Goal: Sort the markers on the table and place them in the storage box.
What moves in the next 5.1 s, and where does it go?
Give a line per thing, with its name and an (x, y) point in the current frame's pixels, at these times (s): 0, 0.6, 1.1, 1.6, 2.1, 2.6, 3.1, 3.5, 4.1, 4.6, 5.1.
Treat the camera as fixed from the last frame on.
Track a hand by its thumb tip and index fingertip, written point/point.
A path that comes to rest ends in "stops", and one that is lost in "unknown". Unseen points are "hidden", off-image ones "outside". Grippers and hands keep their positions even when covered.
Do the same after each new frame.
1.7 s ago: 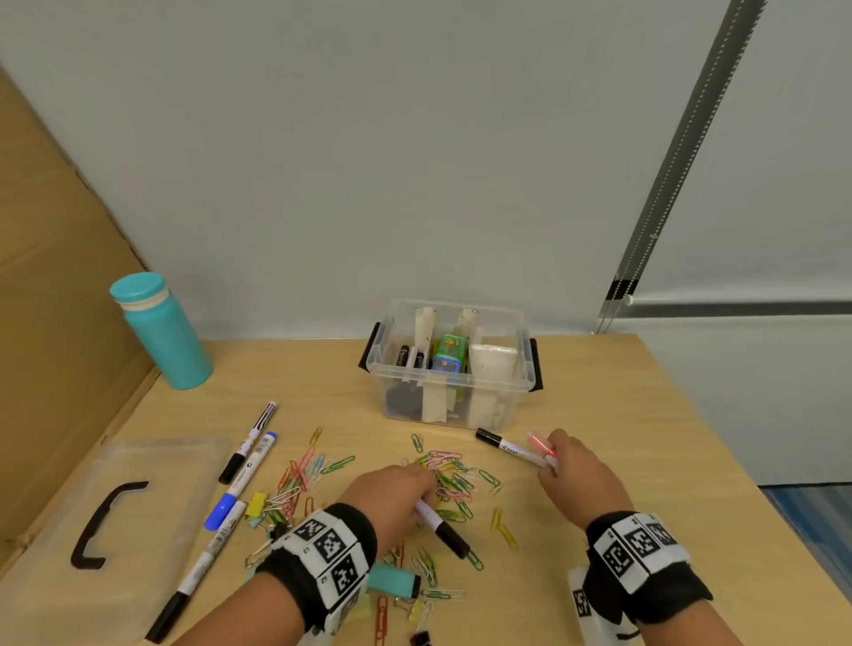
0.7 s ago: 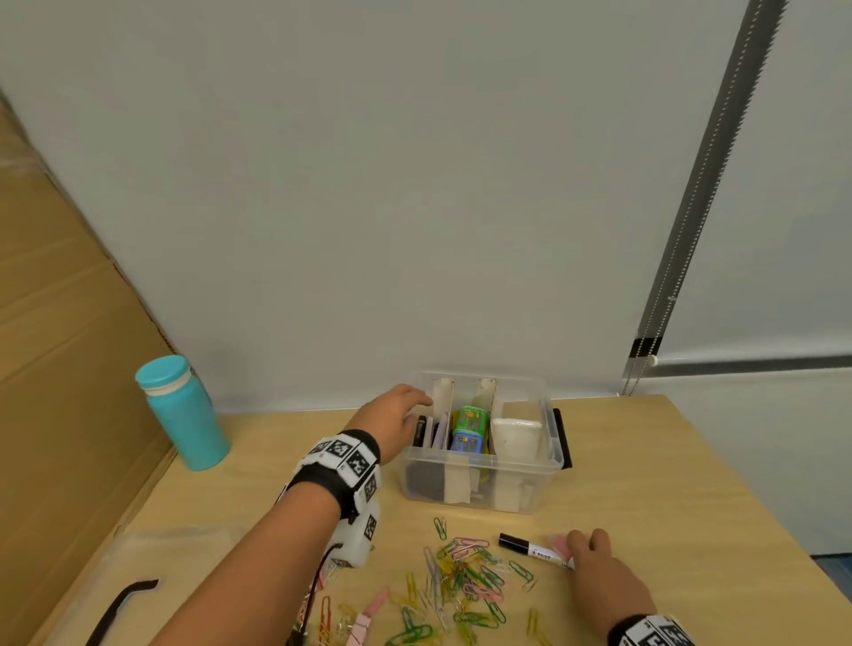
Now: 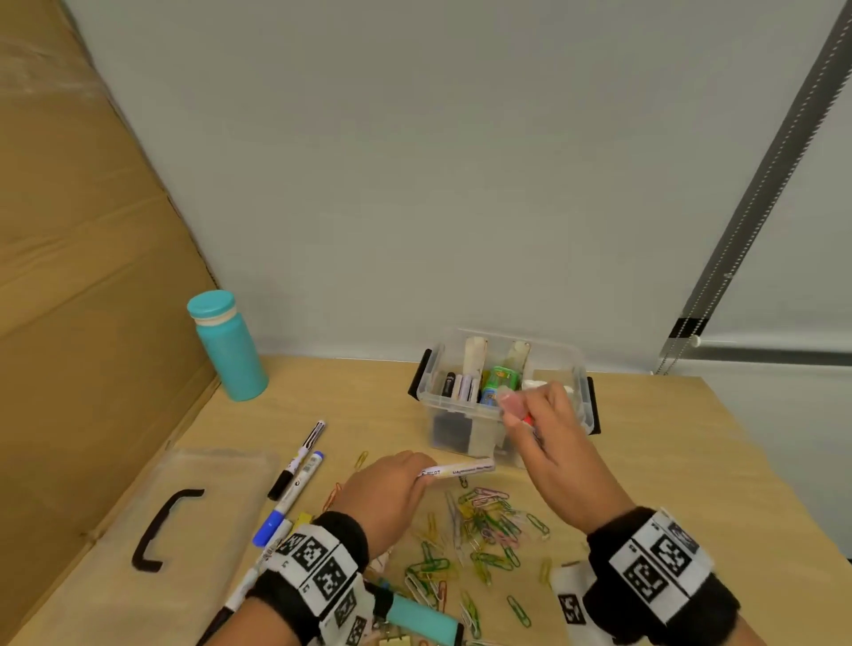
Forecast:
white marker with black cap: (453, 470) (388, 471) (447, 376) hidden hidden hidden hidden hidden hidden hidden hidden
orange-red highlighter: (515, 406) hidden hidden hidden (436, 397) stops
slim black-capped marker: (297, 459) (297, 459) (297, 459) (297, 459) (297, 459) (297, 459) (297, 459) (297, 459) (295, 477) (351, 413) (427, 402)
white marker with blue cap: (289, 498) (289, 498) (289, 498) (289, 498) (289, 498) (289, 498) (287, 479) (301, 483) (226, 480) (267, 457) (305, 459)
long white marker with black cap: (249, 579) (249, 579) (249, 579) (249, 579) (257, 567) (265, 555) (276, 476) (296, 494) (209, 506) (245, 467) (282, 466)
teal highlighter with black cap: (418, 618) (418, 618) (418, 618) (418, 618) (418, 618) (418, 618) (393, 594) (380, 491) (298, 465) (381, 419) (445, 395)
left hand: (434, 468)/(441, 462) (374, 479)/(386, 476) (436, 411)/(456, 367) (458, 399)/(453, 395) (366, 468)/(386, 444) (263, 567)/(263, 551) (271, 494)/(263, 491) (290, 512)/(278, 505) (217, 505)/(208, 511) (244, 484)/(234, 494) (281, 486)/(274, 489)
right hand: (506, 414)/(501, 421) (433, 378)/(435, 364) (549, 402)/(573, 379) (548, 429)/(569, 393) (547, 431)/(562, 405) (378, 542)/(386, 537) (371, 609)/(378, 580) (369, 503)/(374, 499) (313, 464)/(292, 451) (363, 424)/(348, 404) (445, 398)/(436, 389)

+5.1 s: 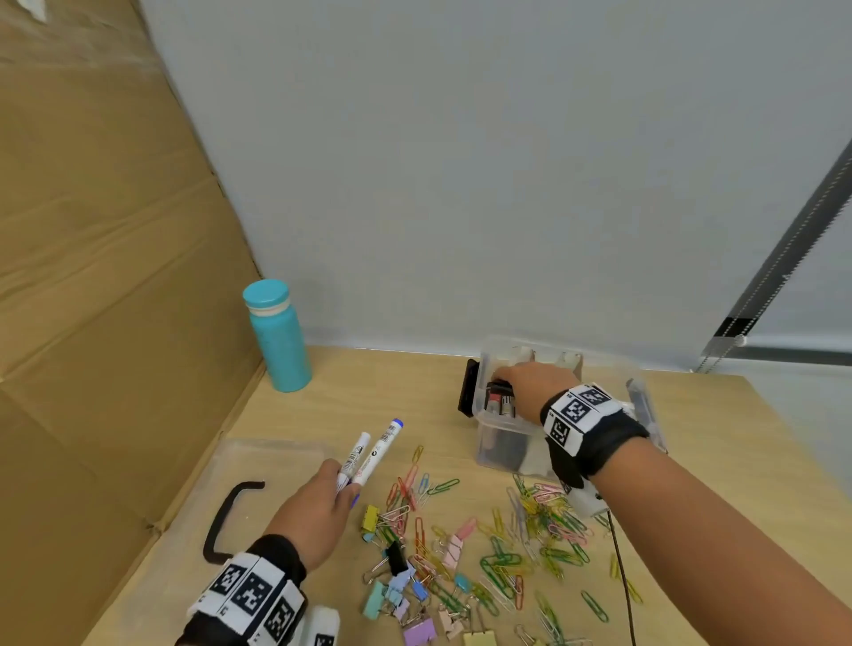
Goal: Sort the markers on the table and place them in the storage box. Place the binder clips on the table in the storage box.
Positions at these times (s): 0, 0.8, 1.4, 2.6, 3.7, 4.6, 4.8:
white marker with blue cap: (377, 454) (393, 464) (499, 378) (498, 396) stops
long white marker with black cap: (353, 461) (370, 470) (483, 378) (507, 391) stops
black binder clip: (395, 558) (395, 558) (395, 558) (395, 558) (357, 496) (360, 506) (378, 506)
bright yellow binder clip: (370, 518) (370, 518) (370, 518) (370, 518) (370, 518) (369, 503) (391, 502)
pale yellow binder clip: (479, 639) (479, 639) (479, 639) (479, 639) (479, 639) (482, 638) (496, 628)
left hand: (356, 481)/(348, 483) (375, 492)/(366, 496) (487, 402)/(475, 398) (415, 469)/(422, 462) (369, 505)/(360, 480) (379, 511)/(378, 484) (403, 506)/(401, 484)
right hand: (512, 395)/(498, 385) (502, 389)/(500, 380) (602, 419)/(630, 394) (607, 423)/(613, 405) (456, 535)/(448, 530) outside/(467, 619) outside/(481, 617)

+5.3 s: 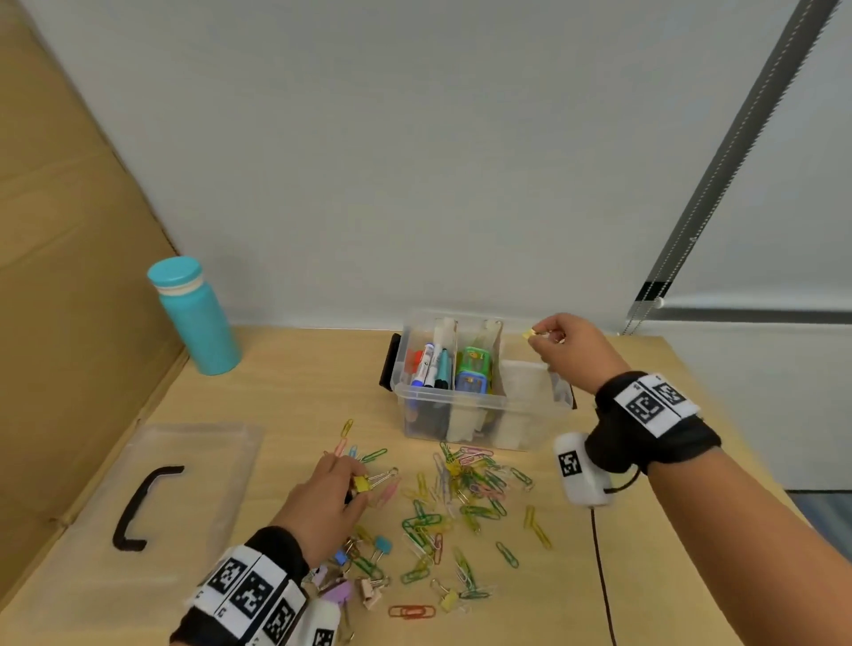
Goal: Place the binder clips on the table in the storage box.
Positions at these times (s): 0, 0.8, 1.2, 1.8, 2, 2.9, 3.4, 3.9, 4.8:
bright yellow binder clip: (361, 484) (512, 351) hidden hidden hidden hidden hidden hidden hidden
large black binder clip: outside outside outside outside outside outside (435, 641) (491, 523) hidden
pale pink binder clip: (370, 593) (370, 593) (370, 593) (370, 593) (370, 593) (370, 593) (370, 593) (371, 592) (376, 543)
left hand: (370, 488)/(368, 471) (521, 357)/(514, 331) (542, 336)/(522, 311) (396, 464)/(409, 460) (358, 567)/(371, 561) (328, 601)/(350, 587) outside/(327, 635) (351, 568)/(346, 578) (387, 561)/(381, 546)
right hand: (529, 337)/(533, 334) (559, 384)/(563, 343) (558, 385)/(568, 341) (561, 387)/(573, 351) (482, 483)/(475, 450) outside outside (468, 536)/(468, 528) (533, 327)/(522, 319)

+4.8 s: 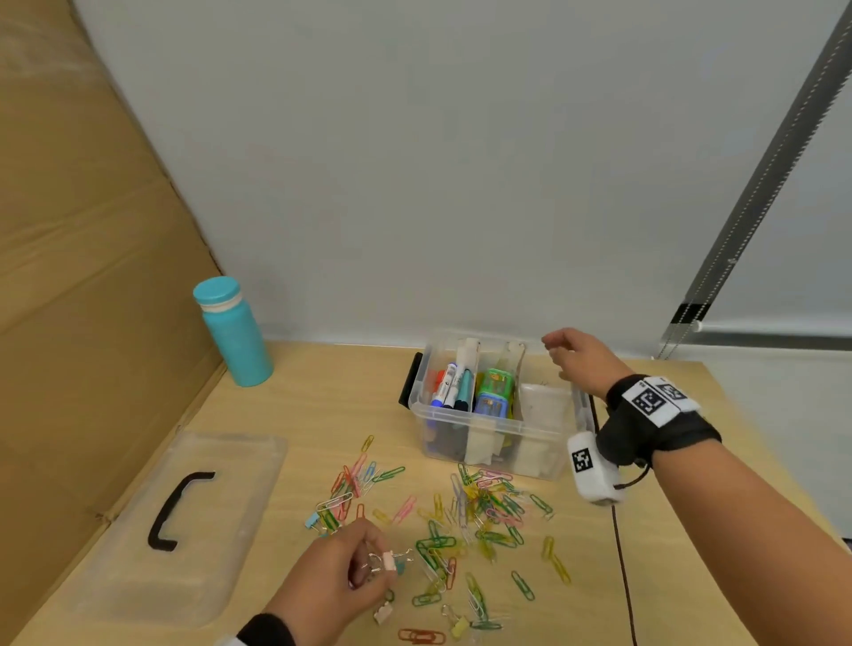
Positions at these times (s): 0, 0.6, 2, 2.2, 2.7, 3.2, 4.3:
pale pink binder clip: (387, 562) (540, 353) hidden hidden hidden hidden hidden
light blue binder clip: (331, 561) (331, 561) (331, 561) (331, 561) (331, 561) (326, 560) (477, 457)
left hand: (396, 581)/(390, 565) (545, 359)/(534, 346) (326, 580)/(334, 546) (313, 583)/(325, 538) (305, 531)/(304, 550) (333, 566)/(349, 535) (494, 473)/(474, 449)
right hand: (554, 350)/(543, 342) (569, 408)/(587, 371) (372, 611)/(368, 585) (386, 598)/(368, 579) (404, 547)/(401, 543) (400, 560)/(410, 556) (573, 418)/(583, 390)

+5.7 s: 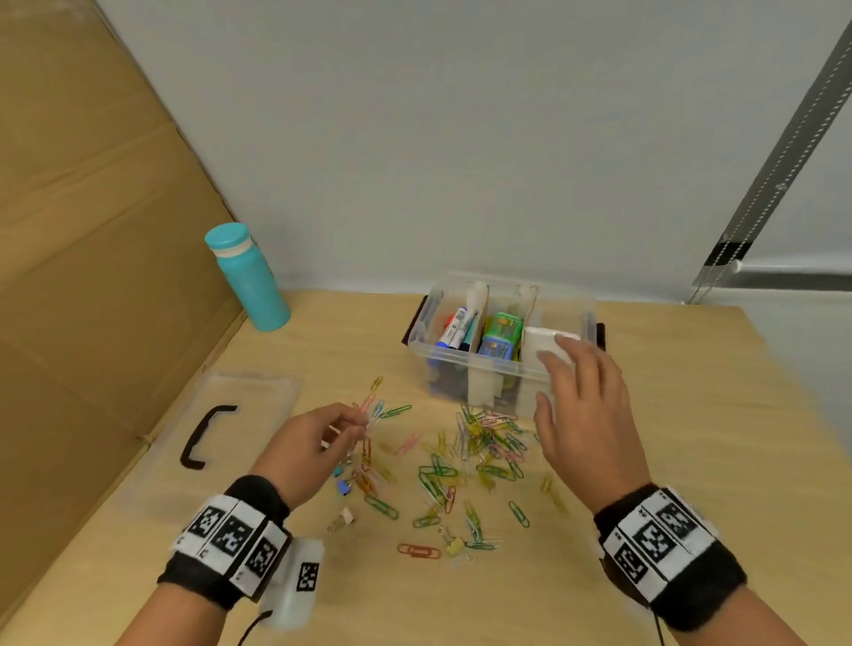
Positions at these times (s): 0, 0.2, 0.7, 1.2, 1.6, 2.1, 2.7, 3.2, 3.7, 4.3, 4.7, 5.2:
small dark blue binder clip: (343, 486) (343, 486) (343, 486) (343, 486) (342, 487) (382, 451) (465, 382) (540, 319) hidden hidden hidden hidden
small sky blue binder clip: (322, 449) (322, 449) (322, 449) (322, 449) (323, 448) (306, 452) (284, 456) (347, 431) (389, 441) hidden hidden hidden
small yellow binder clip: (454, 546) (454, 546) (457, 528) (433, 508) (414, 493) (390, 474) hidden hidden hidden hidden hidden hidden
left hand: (358, 429)/(370, 427) (343, 507)/(351, 491) (346, 513)/(360, 495) (280, 452)/(298, 453) (315, 445)/(324, 434) (315, 458)/(325, 451) (287, 453)/(285, 455) (356, 429)/(351, 434) (400, 439)/(397, 443) (564, 303)/(553, 293) (532, 311)/(555, 311) (356, 456)/(363, 429)
right hand: (540, 395)/(544, 360) (451, 514)/(454, 508) (446, 537)/(436, 515) (403, 463)/(383, 462) (352, 477)/(337, 462) (382, 441)/(372, 446) (333, 474)/(330, 461) (516, 313)/(524, 314) (572, 316)/(559, 302) (571, 358)/(574, 332) (573, 358)/(574, 332) (608, 394)/(619, 366)

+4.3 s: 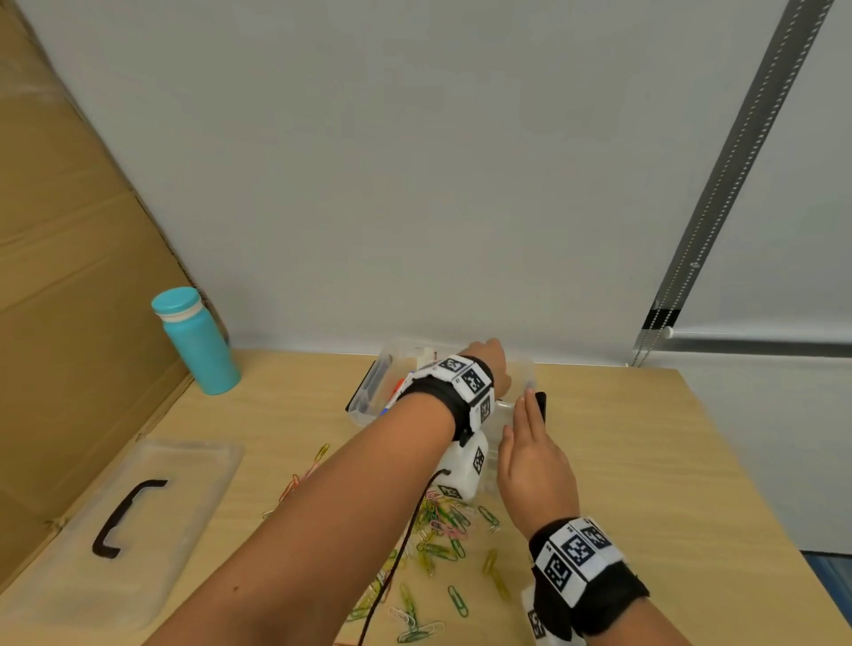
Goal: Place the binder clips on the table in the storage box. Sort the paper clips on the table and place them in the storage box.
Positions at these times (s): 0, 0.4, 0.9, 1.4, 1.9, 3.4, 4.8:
bunch of colorful paper clips: (439, 530) (439, 530) (439, 530) (399, 542) (373, 548) (386, 561) (378, 552)
left hand: (501, 373)/(493, 362) (467, 383)/(490, 383) (287, 538)/(299, 507) (333, 595)/(350, 532) (329, 485)/(334, 447) (356, 606)/(363, 527) (366, 546)/(375, 525)
right hand: (505, 431)/(512, 401) (507, 431)/(512, 401) (543, 467)/(554, 437) (398, 548)/(434, 504) (404, 516)/(426, 493) (393, 592)/(402, 532) (489, 414)/(473, 416)

